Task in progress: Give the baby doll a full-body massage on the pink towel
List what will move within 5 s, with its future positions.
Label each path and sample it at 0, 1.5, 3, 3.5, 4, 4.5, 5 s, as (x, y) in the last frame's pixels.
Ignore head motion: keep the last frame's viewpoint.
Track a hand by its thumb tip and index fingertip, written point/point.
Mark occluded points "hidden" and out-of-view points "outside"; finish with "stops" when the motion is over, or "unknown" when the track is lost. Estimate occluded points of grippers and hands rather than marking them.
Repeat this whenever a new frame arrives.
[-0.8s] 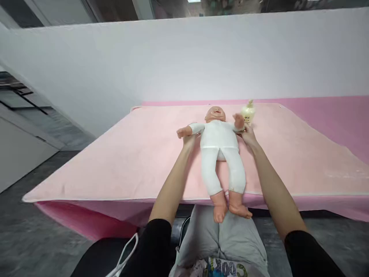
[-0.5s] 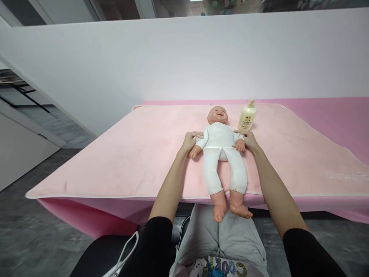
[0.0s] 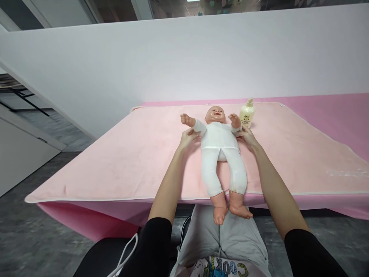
left hand: (201, 135)/(200, 132) (202, 138)/(200, 136) (201, 134)/(200, 131) (200, 144)/(198, 143) (194, 139)/(196, 135) (192, 145)/(193, 135) (185, 141)/(191, 131)
right hand: (236, 134)/(233, 127) (238, 135)/(237, 134) (234, 134)/(234, 131) (240, 141)/(237, 137) (243, 134)/(241, 129) (241, 136)/(240, 132) (251, 133)/(246, 129)

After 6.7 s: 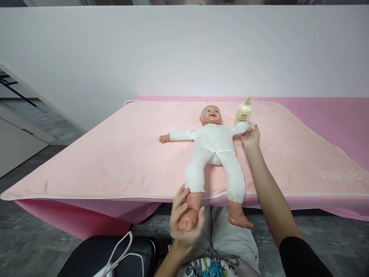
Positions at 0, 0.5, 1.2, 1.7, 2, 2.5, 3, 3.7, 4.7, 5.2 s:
left hand: (198, 205)/(190, 205) (198, 147)/(192, 139) (207, 144)/(203, 139) (197, 156)/(190, 154) (191, 200)/(185, 201) (210, 163)/(204, 158) (217, 161)/(215, 155) (199, 157)/(196, 153) (202, 202)/(201, 198) (206, 144)/(203, 141)
right hand: (255, 123)/(248, 127) (249, 121)/(250, 121) (220, 137)/(216, 132) (226, 128)/(231, 119) (249, 125)/(259, 124) (225, 125)/(230, 112) (226, 124)/(226, 115) (232, 120)/(234, 113) (247, 125)/(244, 125) (213, 137)/(210, 126)

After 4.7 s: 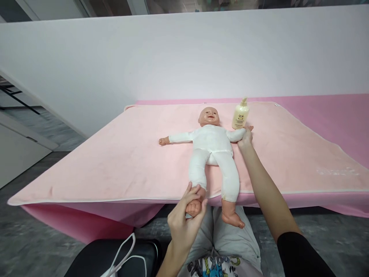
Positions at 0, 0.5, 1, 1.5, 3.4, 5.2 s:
left hand: (202, 201)/(200, 197) (204, 145)/(201, 142) (200, 208)/(199, 205) (191, 176)/(193, 171) (210, 206)/(219, 199) (213, 212)/(224, 207)
right hand: (244, 125)/(242, 125) (211, 138)/(208, 128) (238, 122)/(238, 121) (230, 123)/(231, 120) (249, 125)/(242, 121) (248, 127)/(243, 124)

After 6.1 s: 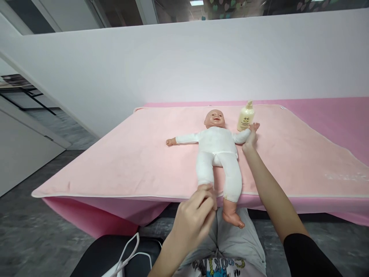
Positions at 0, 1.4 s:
left hand: (210, 205)/(216, 211) (203, 210)/(206, 200)
right hand: (250, 125)/(246, 124) (253, 134)/(257, 131)

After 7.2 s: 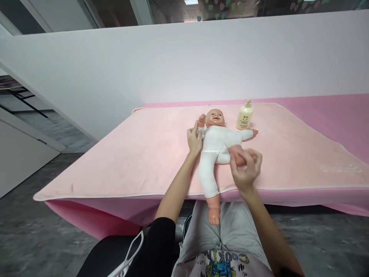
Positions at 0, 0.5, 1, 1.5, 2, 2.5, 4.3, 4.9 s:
left hand: (200, 131)/(196, 121) (207, 133)/(205, 123) (196, 129)/(190, 122) (202, 133)/(202, 124) (199, 135)/(186, 128) (200, 136)/(193, 129) (206, 134)/(203, 134) (195, 131)/(191, 130)
right hand: (233, 158)/(237, 155) (224, 141)/(227, 138) unknown

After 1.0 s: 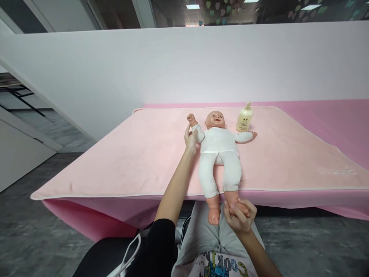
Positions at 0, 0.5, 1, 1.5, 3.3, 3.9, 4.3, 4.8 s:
left hand: (197, 130)/(191, 123) (203, 134)/(203, 125) (199, 136)/(187, 129) (200, 137)/(194, 130) (206, 135)/(204, 135) (196, 132)/(191, 131) (180, 132)/(175, 132) (173, 130)/(169, 135)

